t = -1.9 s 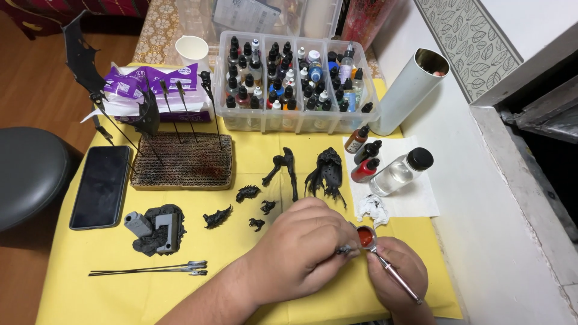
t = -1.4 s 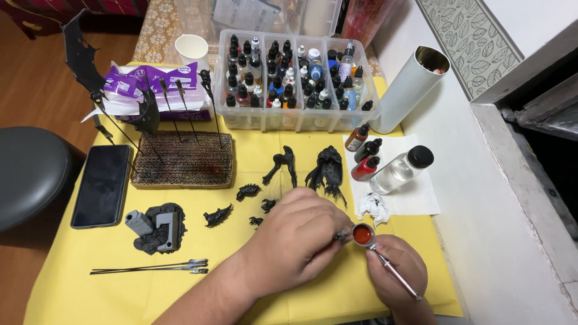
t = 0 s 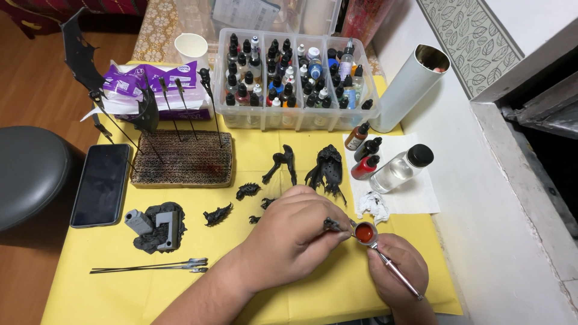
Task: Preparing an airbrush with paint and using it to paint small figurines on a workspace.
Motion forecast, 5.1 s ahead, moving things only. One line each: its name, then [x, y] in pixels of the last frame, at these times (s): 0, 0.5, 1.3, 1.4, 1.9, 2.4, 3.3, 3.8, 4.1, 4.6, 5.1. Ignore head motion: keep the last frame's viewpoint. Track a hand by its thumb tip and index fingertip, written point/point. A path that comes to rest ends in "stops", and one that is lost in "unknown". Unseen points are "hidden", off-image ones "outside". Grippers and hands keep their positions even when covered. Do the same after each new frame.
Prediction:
silver airbrush with paint cup: [383, 258] [386, 258] [385, 256] [386, 257] [415, 258] [423, 255] stops
thin stick with alligator clip: [344, 229] [349, 237] [329, 202] [325, 198] [358, 206] [365, 221] [341, 225] [334, 227] [328, 232] [332, 227] [333, 225]
left hand: [346, 228]/[344, 229] [345, 237]/[352, 237] [317, 196]/[319, 195] [313, 193]/[317, 192] [357, 211]/[357, 210] [349, 233]/[349, 242] [323, 233]/[317, 244] [310, 238]/[312, 243] [296, 252]/[303, 247] [298, 253]/[308, 242] [299, 250]/[309, 240]
right hand: [372, 250]/[381, 248] [373, 252]/[382, 247] [374, 251]/[383, 249] [375, 252]/[384, 251] [399, 251]/[397, 254] [413, 247]/[423, 249] [410, 247]/[421, 247] [409, 246]/[420, 246] stops

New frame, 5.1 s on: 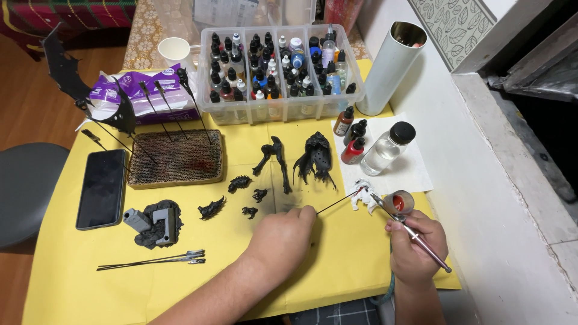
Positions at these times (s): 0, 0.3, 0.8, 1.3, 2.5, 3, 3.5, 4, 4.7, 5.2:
silver airbrush with paint cup: [411, 232] [400, 240] [393, 254] [417, 251] [415, 250] [426, 221] [408, 227] [409, 224] [405, 213] [408, 225]
thin stick with alligator clip: [323, 209] [324, 211] [321, 211] [324, 209] [322, 213] [248, 238] [198, 257] [92, 293] [37, 283] [132, 277]
left hand: [292, 236]/[300, 226] [292, 237]/[301, 228] [290, 236]/[298, 227] [300, 235]/[301, 224] [304, 232]/[301, 225] [231, 251]/[236, 248] [159, 281]/[171, 272] [18, 318]/[52, 299] [13, 309]/[29, 305] [136, 285]/[143, 283]
right hand: [395, 224]/[404, 221] [386, 229]/[385, 236] [392, 251]/[390, 249] [404, 243]/[400, 253] [405, 261]/[402, 248] [414, 217]/[410, 208] [410, 232]/[412, 219] [414, 229]/[414, 217] [408, 225]/[404, 203] [411, 229]/[410, 218]

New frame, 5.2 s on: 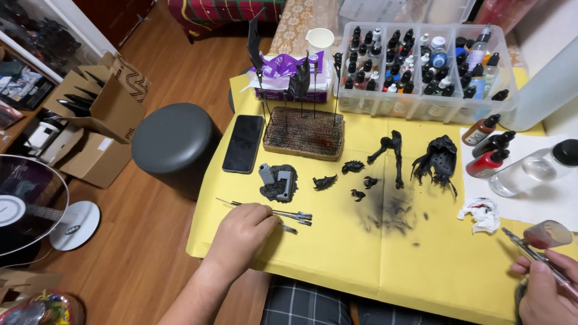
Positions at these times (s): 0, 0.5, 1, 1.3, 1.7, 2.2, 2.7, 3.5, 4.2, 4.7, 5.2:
silver airbrush with paint cup: [540, 258] [546, 267] outside [537, 239] [534, 237] [543, 239] [556, 211] [533, 272] [576, 267] outside outside
thin stick with alligator clip: [256, 215] [265, 207] [257, 204] stops
black figurine torso: [439, 160] [439, 160] [439, 160] [439, 160] [442, 157] [437, 163] [402, 186] [399, 223] [399, 200] stops
black figurine legs: [392, 148] [392, 148] [392, 148] [392, 148] [392, 148] [392, 148] [392, 148] [392, 148] [402, 142] stops
left hand: [265, 219]/[272, 219] [263, 214]/[273, 213] [344, 218]/[343, 218] [393, 179]/[385, 187] [415, 154]/[421, 165] [425, 159]/[410, 168] [387, 176]/[385, 175] [386, 206]/[391, 205] [383, 184]/[387, 185] [384, 186]/[388, 185] [380, 183]/[385, 184]
right hand: [543, 263]/[545, 251] [537, 256]/[539, 249] [554, 230]/[566, 223] [527, 232]/[530, 221] [521, 230]/[528, 220] [529, 233]/[533, 221] [535, 199]/[545, 187] [514, 259]/[524, 252] [554, 254]/[564, 243] outside outside

